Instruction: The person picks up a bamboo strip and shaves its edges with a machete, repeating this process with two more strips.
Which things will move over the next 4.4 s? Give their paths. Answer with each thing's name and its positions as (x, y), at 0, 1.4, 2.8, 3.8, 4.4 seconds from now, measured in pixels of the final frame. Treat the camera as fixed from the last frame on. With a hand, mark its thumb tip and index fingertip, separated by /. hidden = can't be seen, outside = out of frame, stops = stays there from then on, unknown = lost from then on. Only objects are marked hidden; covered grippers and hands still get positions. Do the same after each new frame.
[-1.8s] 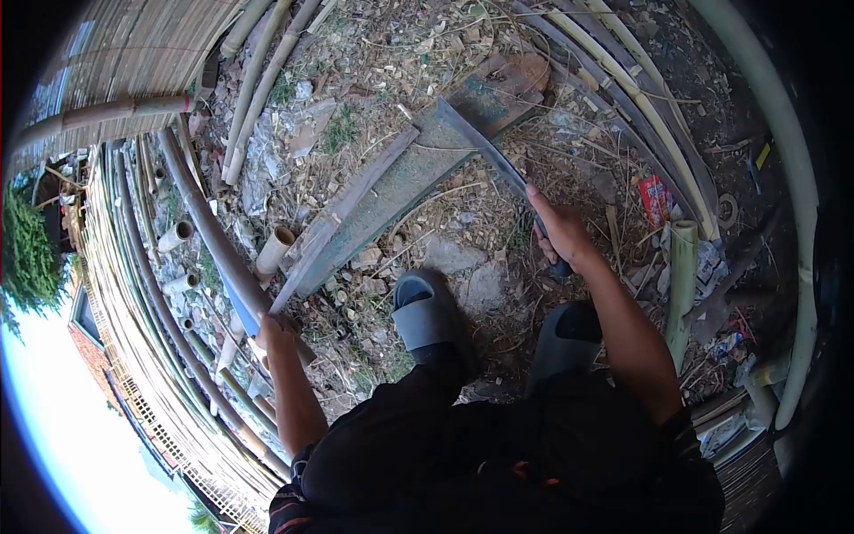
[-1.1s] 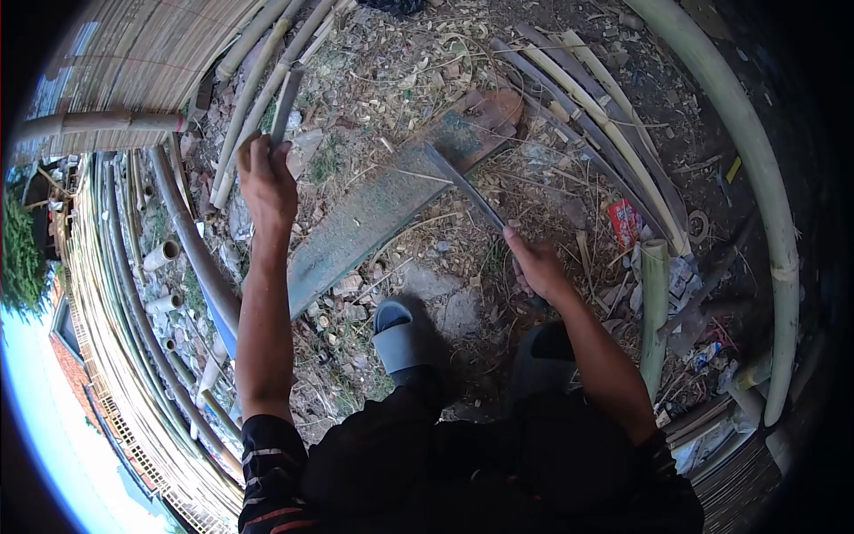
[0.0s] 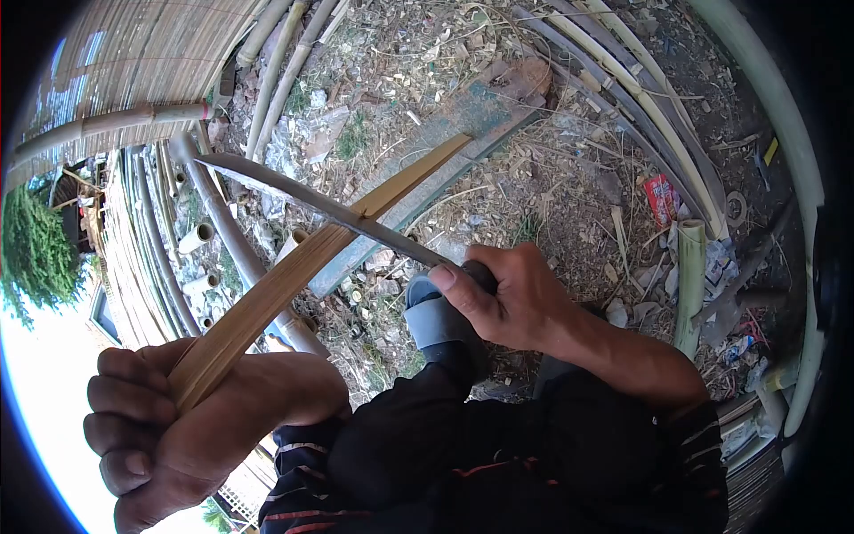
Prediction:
machete with black handle: (367, 227) (368, 245) (317, 323) (495, 165) (372, 249)
split bamboo strip: (320, 250) (346, 263) (330, 236) (316, 222) (348, 269)
left hand: outside/(150, 445) outside/(218, 508) (118, 466)/(145, 486) (91, 411)/(98, 392) (151, 500)/(119, 491)
right hand: (431, 289)/(480, 293) (440, 313)/(507, 310) (430, 341)/(484, 322) (524, 198)/(546, 237) (476, 318)/(536, 314)

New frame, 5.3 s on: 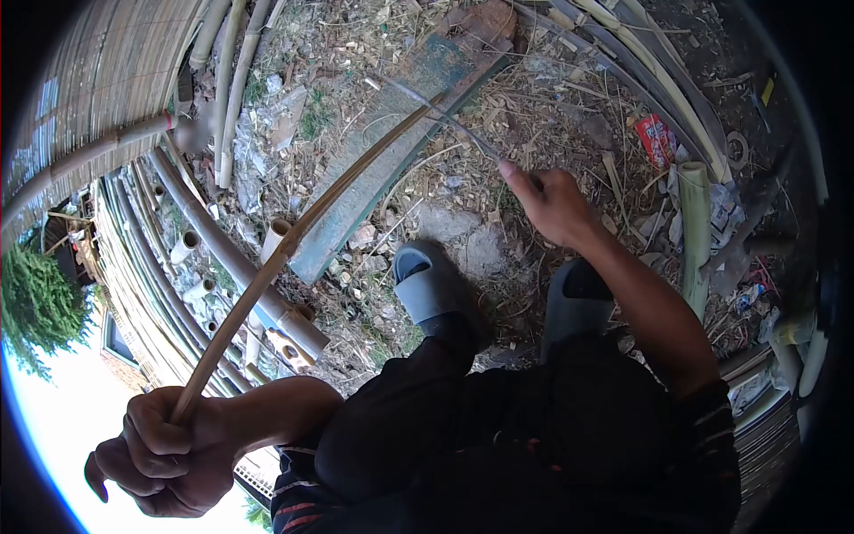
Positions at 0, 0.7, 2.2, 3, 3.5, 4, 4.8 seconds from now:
machete with black handle: (460, 129) (485, 141) stops
split bamboo strip: (287, 247) hidden (756, 212) stops
split bamboo strip: hidden hidden hidden (655, 47) (700, 83) (536, 80) (549, 54)

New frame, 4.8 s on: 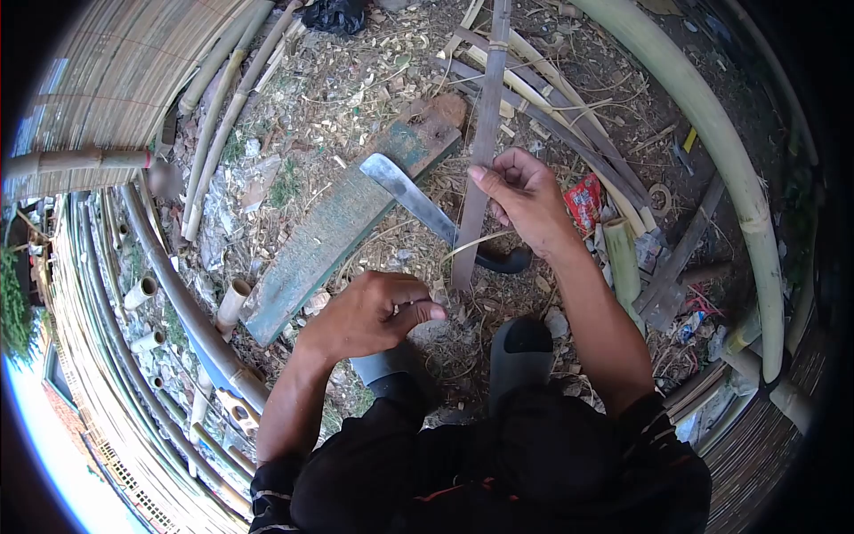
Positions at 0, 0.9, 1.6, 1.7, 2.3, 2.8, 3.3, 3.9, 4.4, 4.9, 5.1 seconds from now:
machete with black handle: (435, 218) (435, 218) (448, 195) (397, 174) (326, 214) (329, 223) (391, 214) (333, 247) (341, 230) (369, 203) (358, 244)
split bamboo strip: (486, 140) (396, 184) (220, 251) (233, 245) (280, 251) (279, 263) (279, 249) (304, 286) (295, 270) stops
left hand: (438, 316)/(425, 299) (380, 399)/(397, 262) unknown
right hand: (475, 174)/(485, 179) (434, 208)/(444, 223) (464, 240)/(483, 249) (449, 243)/(466, 248) (366, 275)/(412, 274) (383, 265)/(413, 266) (435, 247)/(461, 261) (385, 302)/(432, 303) (385, 280)/(432, 282) (397, 253)/(434, 259) (418, 262)/(445, 265)

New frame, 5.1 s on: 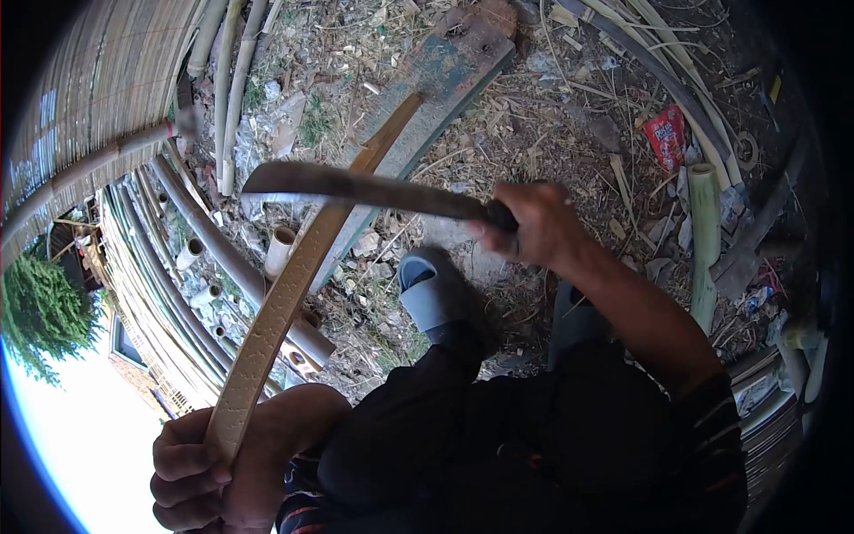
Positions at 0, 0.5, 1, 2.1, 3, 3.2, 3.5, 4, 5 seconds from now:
machete with black handle: (394, 195) (450, 137) (470, 139) (453, 127) (459, 128) (320, 270) (332, 258) (415, 182) (497, 136)
split bamboo strip: (302, 264) (271, 285) (262, 280) (262, 256) (249, 258) (260, 293) (279, 291) (288, 269) (329, 196)
left hand: outside/(220, 515) outside/(180, 513) outside/(165, 511) (133, 501)/(152, 480) (114, 411)/(134, 416) (134, 467)/(159, 473) (157, 489)/(182, 486) (151, 465)/(174, 470) (260, 249)/(235, 276)
right hand: (468, 220)/(505, 217) (485, 173)/(526, 202) (502, 183)/(542, 202) (488, 181)/(520, 211) (513, 179)/(540, 216) (420, 306)/(486, 291) (407, 297)/(470, 292) (475, 219)/(518, 235) (542, 167)/(560, 205)

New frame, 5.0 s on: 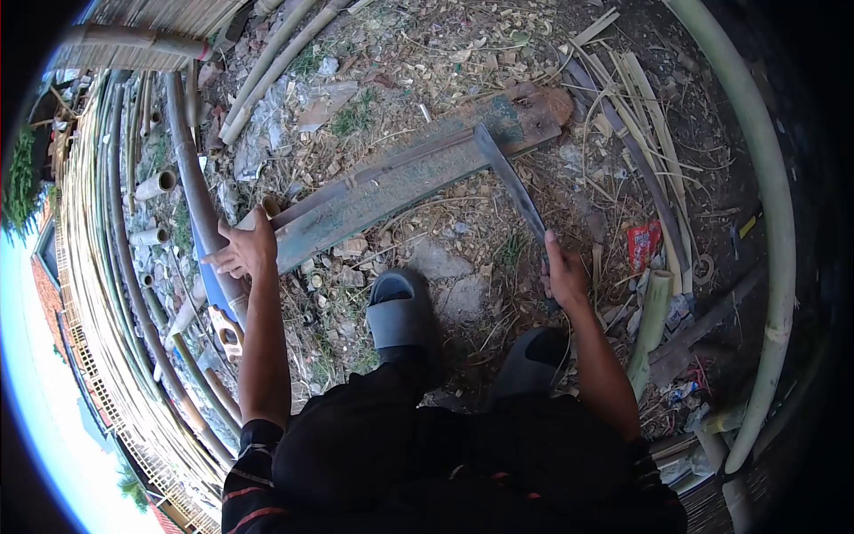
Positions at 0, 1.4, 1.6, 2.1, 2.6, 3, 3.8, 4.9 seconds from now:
machete with black handle: (520, 198) (526, 196) (474, 183) (329, 263) (452, 181) (361, 262) (462, 171) (387, 233)
split bamboo strip: (344, 187) (272, 130) (321, 171) (323, 203) (326, 210) (345, 231) (356, 202) (386, 269)
left hand: (257, 207)/(216, 222) (38, 299)/(55, 133) unknown
right hand: (550, 234)/(548, 269) (554, 243)/(551, 276) (523, 257)/(537, 282) (430, 274)/(471, 281) (495, 229)/(516, 251) (472, 299)/(508, 307) (487, 228)/(509, 249) (465, 308)/(507, 315)

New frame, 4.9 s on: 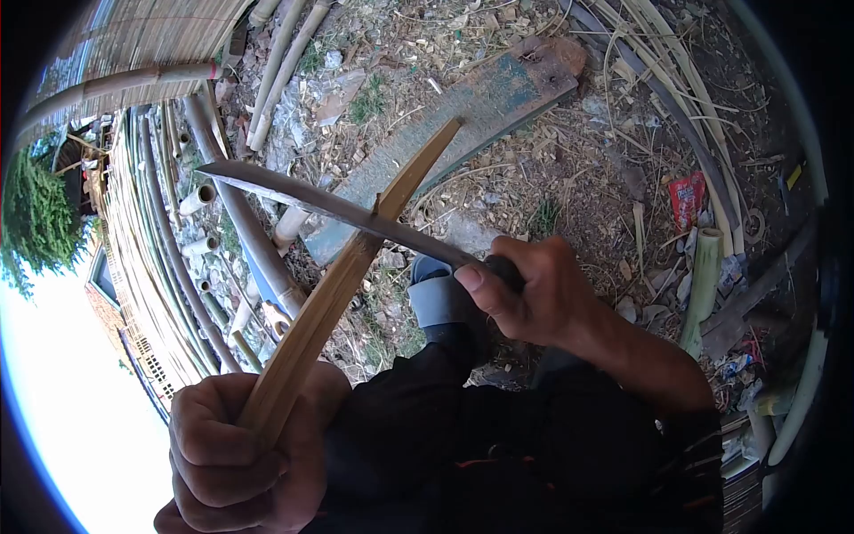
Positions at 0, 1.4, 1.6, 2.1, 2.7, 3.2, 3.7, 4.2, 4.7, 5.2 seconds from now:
machete with black handle: (374, 224) (355, 311) (425, 180) (480, 167) (339, 339) (434, 193) (455, 164) (387, 212) (483, 160) (415, 171)
split bamboo strip: (350, 267) (365, 256) (361, 262) (357, 235) (341, 245) (342, 235) (326, 229) (333, 224) (327, 219) (313, 223)
left hand: (191, 530)/(246, 516) (207, 511)/(233, 474) (199, 510)/(231, 481) (182, 499)/(205, 462) (152, 492)/(195, 462) (158, 473)/(185, 443) (114, 468)/(168, 457) (121, 465)/(182, 462) (116, 442)/(164, 437) (138, 472)/(151, 421)
right hand: (459, 293)/(516, 296) (481, 325)/(528, 315) (477, 259)/(525, 281) (514, 215)/(537, 251) (458, 313)/(500, 309) (506, 223)/(529, 253) (502, 217)/(536, 251) (470, 253)/(499, 260) (512, 202)/(538, 228) (457, 237)/(496, 252)

